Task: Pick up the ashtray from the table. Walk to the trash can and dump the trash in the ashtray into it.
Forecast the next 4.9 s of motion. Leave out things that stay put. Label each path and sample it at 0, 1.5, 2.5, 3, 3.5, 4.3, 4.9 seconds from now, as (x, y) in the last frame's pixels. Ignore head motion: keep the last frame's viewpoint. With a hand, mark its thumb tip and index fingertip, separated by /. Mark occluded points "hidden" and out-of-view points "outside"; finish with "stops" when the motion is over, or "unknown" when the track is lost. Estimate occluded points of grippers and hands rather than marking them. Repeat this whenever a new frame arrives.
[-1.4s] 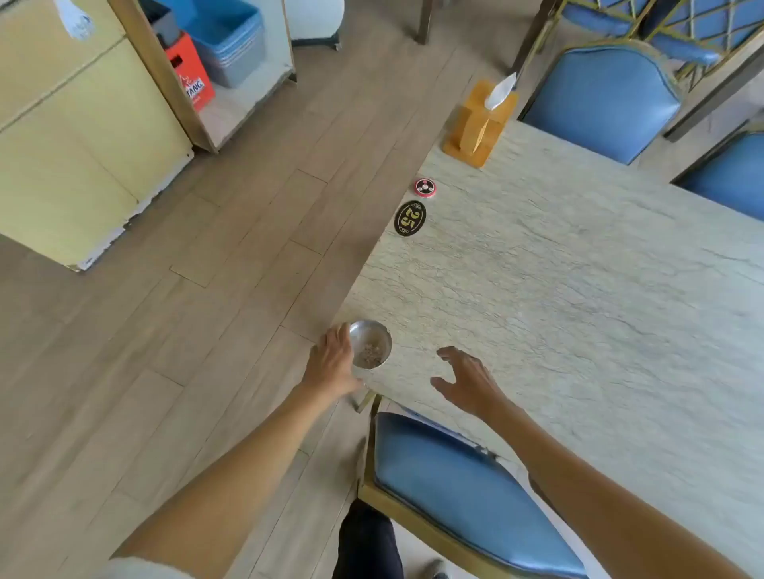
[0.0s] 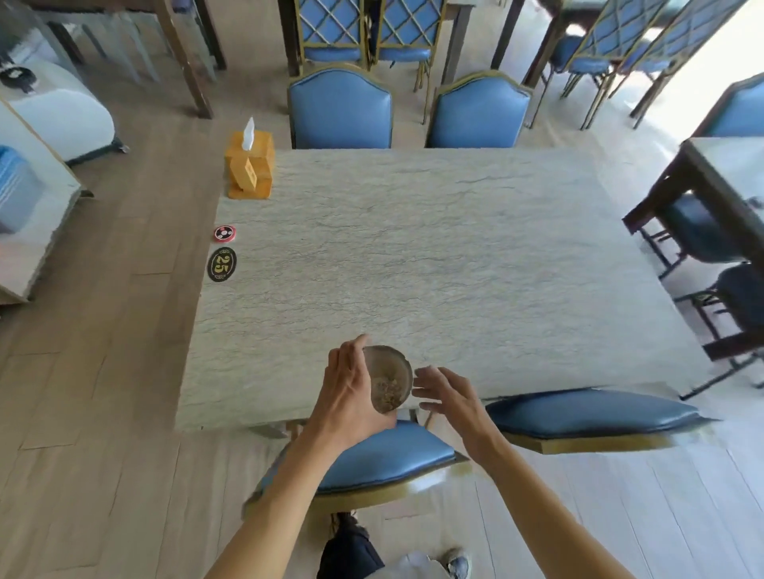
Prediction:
round metal ashtray: (386, 377) outside outside outside outside (672, 298) (608, 332)
left hand: (403, 417)/(368, 338) outside outside outside/(762, 254) outside (701, 338)/(675, 332) (639, 360)/(618, 356)
right hand: (431, 369)/(415, 377) outside outside outside outside/(755, 257) (668, 286)/(656, 298) (605, 323)/(597, 337)

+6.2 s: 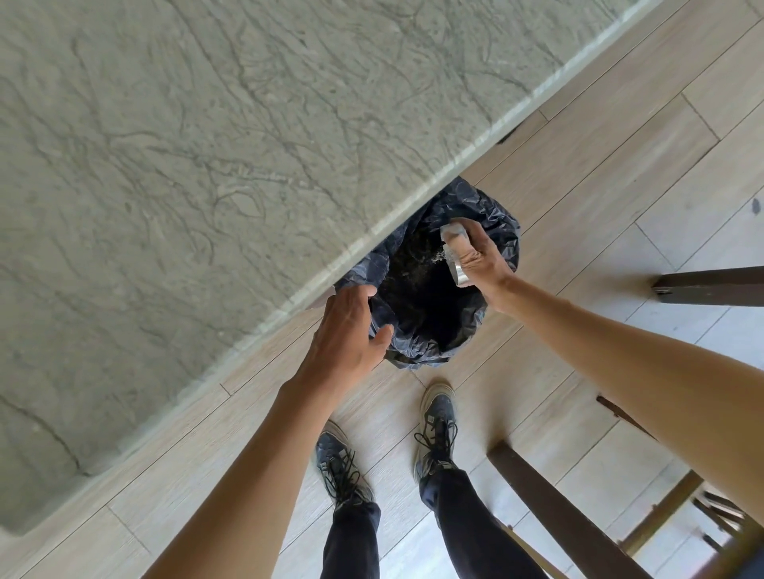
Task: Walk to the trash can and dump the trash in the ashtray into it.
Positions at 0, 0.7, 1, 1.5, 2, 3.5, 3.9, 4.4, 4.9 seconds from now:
round metal ashtray: (457, 254) (459, 258) (470, 274) (479, 273) (460, 285) (456, 294) (458, 296) (468, 296) (521, 296)
trash can with black liner: (427, 275) (427, 275) (427, 275) (424, 268) (433, 301) (436, 304) (436, 305) (437, 306) (457, 330)
left hand: (389, 323)/(373, 286) (389, 342)/(370, 301) (389, 337)/(369, 310) (395, 331)/(379, 315) (379, 341)/(374, 318) (382, 339)/(373, 317) (382, 340)/(373, 316) (382, 344)/(375, 318) (415, 353)/(406, 330)
right hand: (445, 234)/(445, 230) (445, 243)/(448, 239) (466, 255)/(455, 256) (481, 260)/(464, 256) (441, 293)/(456, 260) (442, 319)/(462, 266) (443, 323)/(465, 269) (451, 295)/(471, 276) (558, 278)/(512, 275)

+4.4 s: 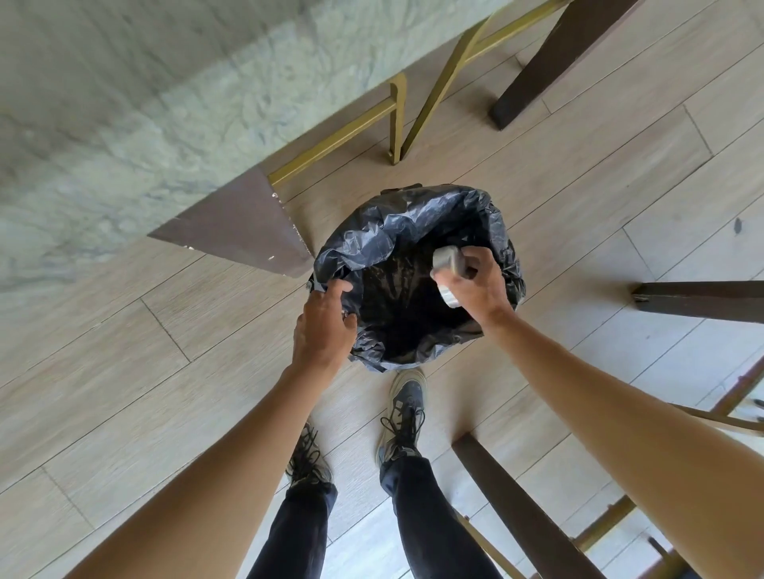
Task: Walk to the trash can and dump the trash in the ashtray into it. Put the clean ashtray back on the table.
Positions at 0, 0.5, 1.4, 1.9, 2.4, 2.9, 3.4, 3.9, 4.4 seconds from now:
round metal ashtray: (450, 275) (507, 272) hidden hidden hidden hidden hidden hidden hidden
trash can with black liner: (417, 277) (434, 295) (434, 295) (434, 295) (434, 295) (434, 295) hidden hidden hidden
left hand: (354, 316)/(349, 288) (387, 323)/(379, 297) unknown
right hand: (433, 272)/(456, 254) (548, 254)/(499, 251) unknown

